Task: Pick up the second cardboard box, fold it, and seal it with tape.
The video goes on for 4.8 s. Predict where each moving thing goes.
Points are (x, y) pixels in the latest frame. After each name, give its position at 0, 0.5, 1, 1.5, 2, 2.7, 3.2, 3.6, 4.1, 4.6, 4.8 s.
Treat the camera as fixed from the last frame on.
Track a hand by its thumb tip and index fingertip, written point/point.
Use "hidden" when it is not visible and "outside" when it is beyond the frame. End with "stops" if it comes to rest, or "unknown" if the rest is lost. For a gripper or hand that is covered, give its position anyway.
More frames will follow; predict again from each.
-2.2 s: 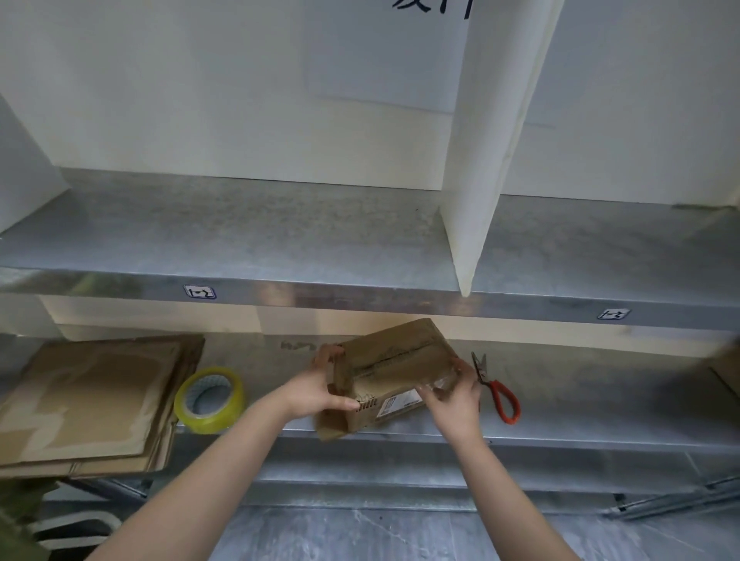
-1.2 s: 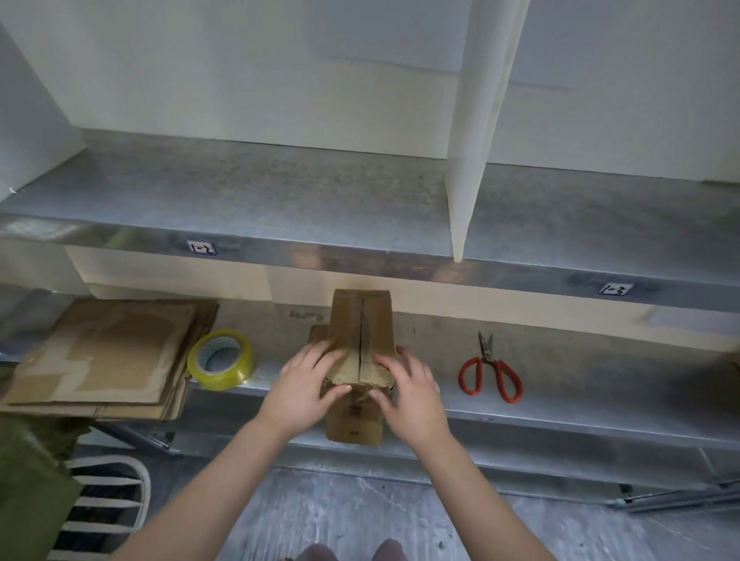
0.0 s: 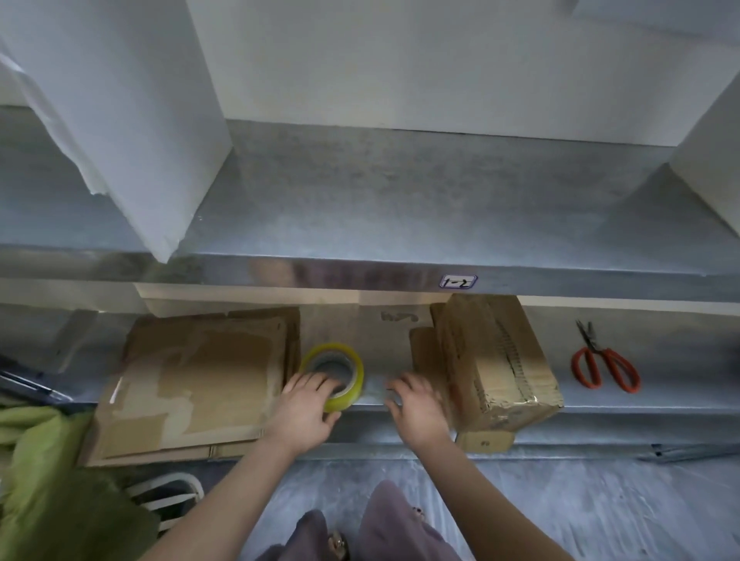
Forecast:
yellow tape roll: (332, 375) (329, 380) (374, 443) (463, 441) (505, 452) (472, 443) (461, 425) (461, 431) (458, 431) (460, 429) (451, 421)
left hand: (340, 409)/(343, 380) (338, 395)/(340, 365) (386, 467)/(377, 426) (492, 467)/(475, 417) (528, 486)/(514, 432) (512, 432)/(488, 397) (494, 414)/(489, 365) (493, 406)/(493, 372) (491, 413)/(477, 370) (488, 427)/(478, 382) (479, 420)/(466, 376)
right hand: (388, 396)/(386, 382) (396, 389)/(393, 389) (435, 428)/(446, 437) (565, 431)/(589, 446) (610, 403)/(626, 415) (592, 396)/(601, 407) (557, 386)/(559, 394) (554, 387)/(563, 387) (555, 402)/(557, 385) (533, 401)/(529, 360) (532, 405)/(535, 361)

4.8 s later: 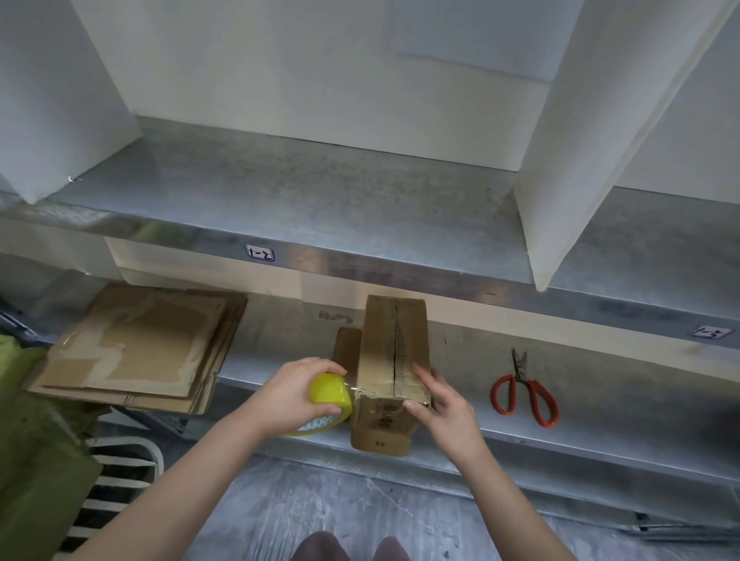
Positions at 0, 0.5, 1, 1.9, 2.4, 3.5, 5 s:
yellow tape roll: (319, 404) (313, 391) (328, 396) (324, 403) (315, 423) (301, 414) (301, 401)
red-handled scissors: (523, 389) (523, 389) (523, 389) (491, 395) (488, 402) (342, 501) (337, 464)
left hand: (342, 407)/(346, 367) (331, 402)/(336, 374) (343, 418)/(342, 388) (340, 420)/(339, 389) (342, 426)/(336, 393) (328, 419)/(330, 384) (328, 415)/(334, 382)
right hand: (400, 404)/(409, 362) (399, 404)/(409, 362) (475, 410)/(474, 383) (488, 416)/(514, 412) (486, 401)/(504, 410) (321, 503)/(342, 505) (328, 453)/(326, 461)

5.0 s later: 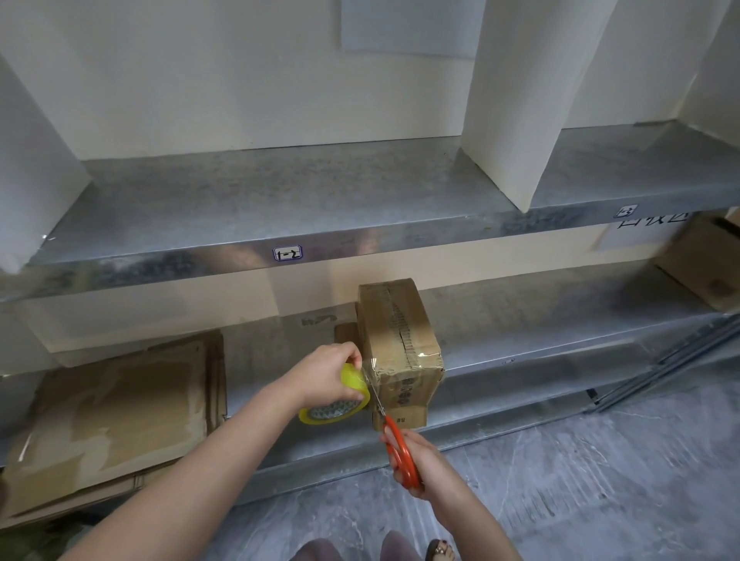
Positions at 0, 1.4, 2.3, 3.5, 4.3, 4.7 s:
small cardboard box: (398, 346) (398, 346) (398, 346) (398, 346) (383, 342) (382, 342)
yellow tape roll: (336, 394) (328, 389) (331, 392) (346, 405) (315, 369) (315, 368)
red-handled scissors: (392, 433) (390, 430) (488, 406) (465, 344) stops
left hand: (366, 396)/(360, 366) (356, 391)/(350, 361) (358, 387)/(348, 360) (370, 395)/(354, 371) (327, 375)/(328, 351) (326, 379)/(325, 352)
right hand: (379, 428)/(377, 438) (381, 434)/(376, 440) (481, 417)/(488, 398) (421, 394)/(415, 360) (400, 393)/(390, 358) (399, 395)/(387, 358)

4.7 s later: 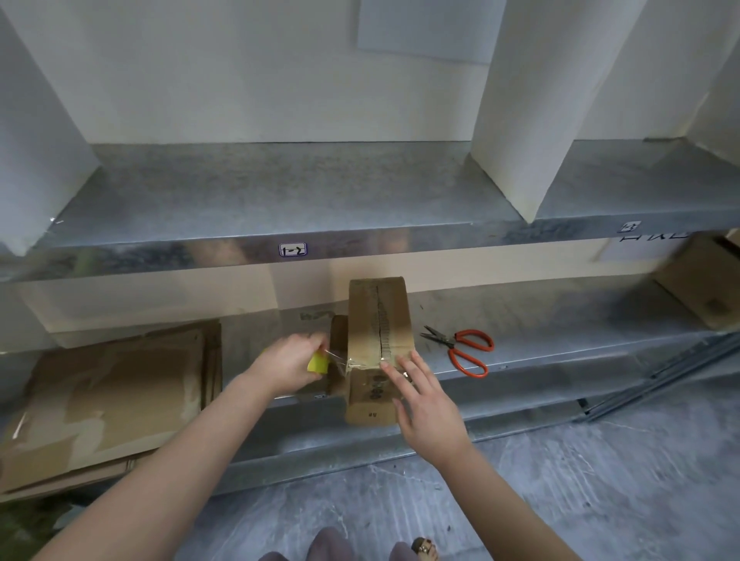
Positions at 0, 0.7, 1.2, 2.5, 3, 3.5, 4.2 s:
yellow tape roll: (312, 363) (319, 379) (321, 388) (304, 393) (296, 389) stops
red-handled scissors: (460, 348) (460, 348) (459, 345) (352, 428) (344, 431) (345, 426) (363, 409)
left hand: (323, 374)/(323, 347) (340, 384)/(335, 355) (343, 389)/(332, 362) (334, 391)/(327, 360) (326, 388)/(321, 357) stops
right hand: (394, 394)/(384, 357) (413, 380)/(409, 345) (470, 365)/(468, 336) (336, 432)/(353, 436) (331, 420)/(337, 435) (335, 414)/(334, 423) (344, 412)/(369, 406)

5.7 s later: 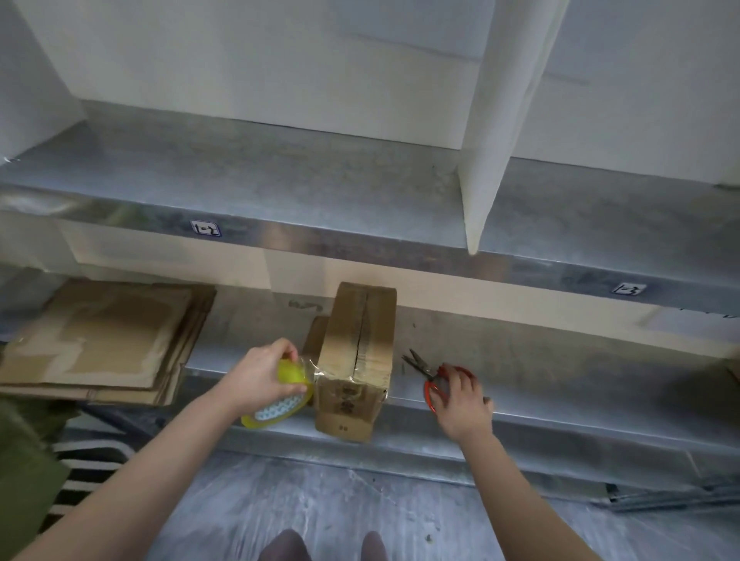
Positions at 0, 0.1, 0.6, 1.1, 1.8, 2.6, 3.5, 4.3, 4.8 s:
small cardboard box: (356, 353) (356, 353) (353, 350) (347, 349) (339, 348) stops
yellow tape roll: (280, 393) (279, 393) (267, 396) (245, 358) (212, 362) (204, 380) (206, 322) (194, 312) (192, 308)
left hand: (309, 387)/(295, 361) (308, 387)/(295, 362) (298, 391)/(288, 364) (257, 369)/(256, 345) (223, 381)/(222, 353) (200, 400)/(214, 364) (202, 338)/(224, 303) (187, 333)/(187, 316) (185, 329)/(184, 312)
right hand: (434, 388)/(448, 365) (435, 392)/(445, 368) (348, 404)/(358, 366) (349, 400)/(361, 364) (216, 371)/(232, 351) (242, 363)/(245, 370) (261, 327)/(261, 331) (266, 350)/(267, 364) (257, 331)/(265, 319)

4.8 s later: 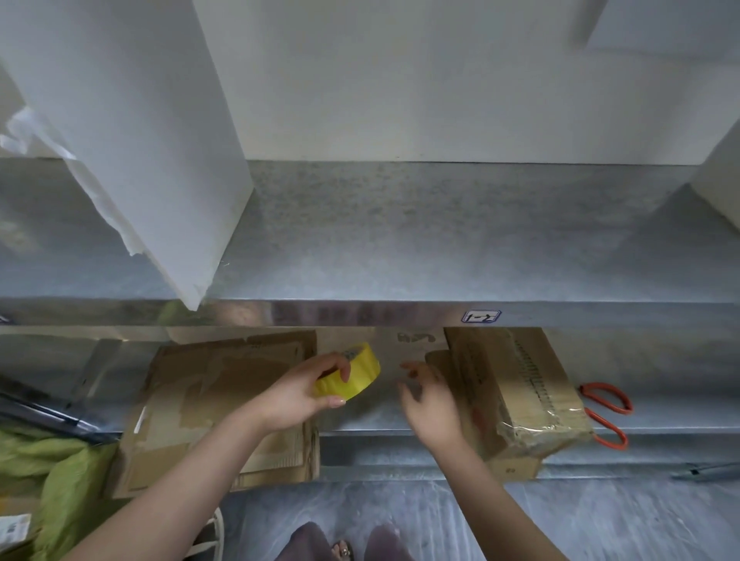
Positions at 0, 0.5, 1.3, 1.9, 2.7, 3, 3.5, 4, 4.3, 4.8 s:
yellow tape roll: (348, 374) (360, 383) (357, 395) (355, 385) (348, 361) (347, 360) (349, 370) (348, 363) stops
left hand: (344, 399)/(344, 381) (356, 412)/(358, 393) (353, 422)/(358, 401) (366, 419)/(374, 379) (364, 399)/(374, 354) (367, 391)/(374, 346) (363, 400)/(374, 356) (374, 390)/(373, 352) (434, 422)/(430, 380) (556, 475)/(524, 415)
right hand: (400, 381)/(402, 366) (394, 376)/(392, 370) (399, 395)/(398, 396) (411, 390)/(411, 394) (389, 393)/(395, 399) (391, 389)/(396, 398) (398, 386)/(403, 390) (397, 399)/(404, 383) (448, 431)/(450, 392) (595, 456)/(582, 414)

